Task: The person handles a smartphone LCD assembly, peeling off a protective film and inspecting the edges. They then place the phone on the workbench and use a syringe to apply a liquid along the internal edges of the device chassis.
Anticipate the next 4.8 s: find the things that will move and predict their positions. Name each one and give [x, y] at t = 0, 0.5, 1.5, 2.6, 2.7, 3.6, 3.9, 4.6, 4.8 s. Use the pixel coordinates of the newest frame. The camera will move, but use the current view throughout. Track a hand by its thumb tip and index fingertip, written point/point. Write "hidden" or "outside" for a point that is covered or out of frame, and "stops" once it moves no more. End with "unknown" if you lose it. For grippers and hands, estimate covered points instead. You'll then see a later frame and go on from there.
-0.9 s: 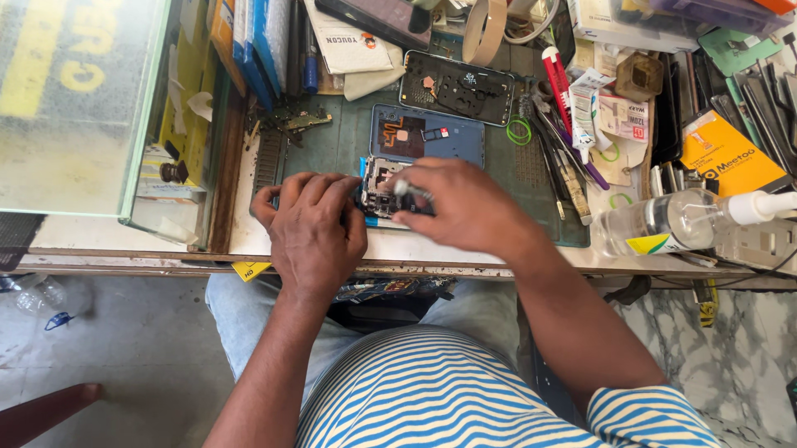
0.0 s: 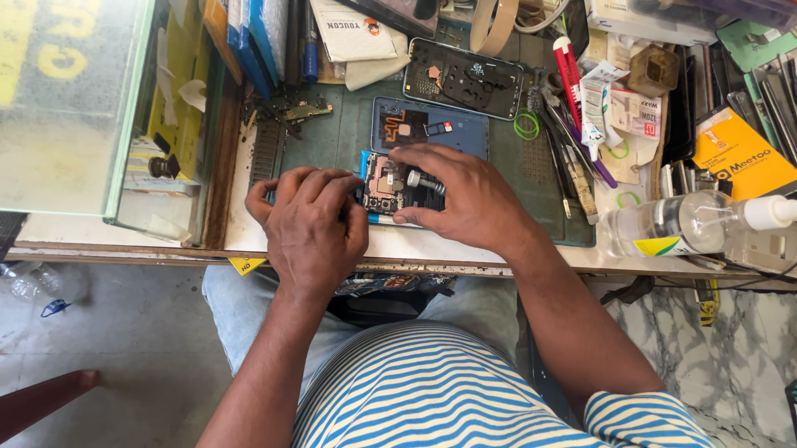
small silver-capped screwdriver: [425, 183] [482, 176] [433, 217] [462, 116] [468, 117] [522, 142] [411, 184] stops
SIM card tray with red and white card: [440, 128] [440, 128] [440, 128] [438, 128] [439, 126] [483, 148] [503, 158] stops
left hand: [353, 201]/[354, 182] [366, 194]/[359, 181] [372, 193]/[363, 179] [371, 196]/[360, 182] [370, 196]/[360, 182] [371, 196]/[362, 182] [369, 199]/[361, 186] [367, 207]/[361, 174] [367, 208]/[368, 173]
right hand: [397, 220]/[394, 152] [447, 193]/[451, 155] [410, 225]/[403, 199] [451, 129]/[459, 115] [455, 131]/[463, 118] [483, 155]/[484, 135] [395, 215]/[395, 164] [393, 220]/[392, 167] [396, 220]/[385, 163]

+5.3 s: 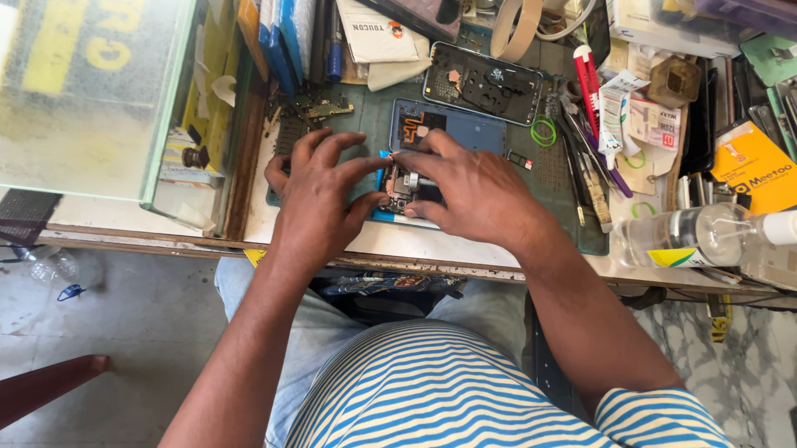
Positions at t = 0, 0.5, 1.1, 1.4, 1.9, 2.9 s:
small silver-capped screwdriver: [420, 182] [420, 182] [430, 195] [445, 204] [446, 214] [435, 207]
left hand: [383, 201]/[385, 166] [379, 201]/[382, 169] [380, 199]/[385, 157] [382, 184]/[379, 149] [393, 181]/[380, 153] [378, 132]/[367, 125]
right hand: [413, 213]/[400, 159] [402, 216]/[400, 158] [406, 216]/[403, 164] [417, 223]/[415, 181] [418, 224]/[413, 184] [401, 220]/[396, 179]

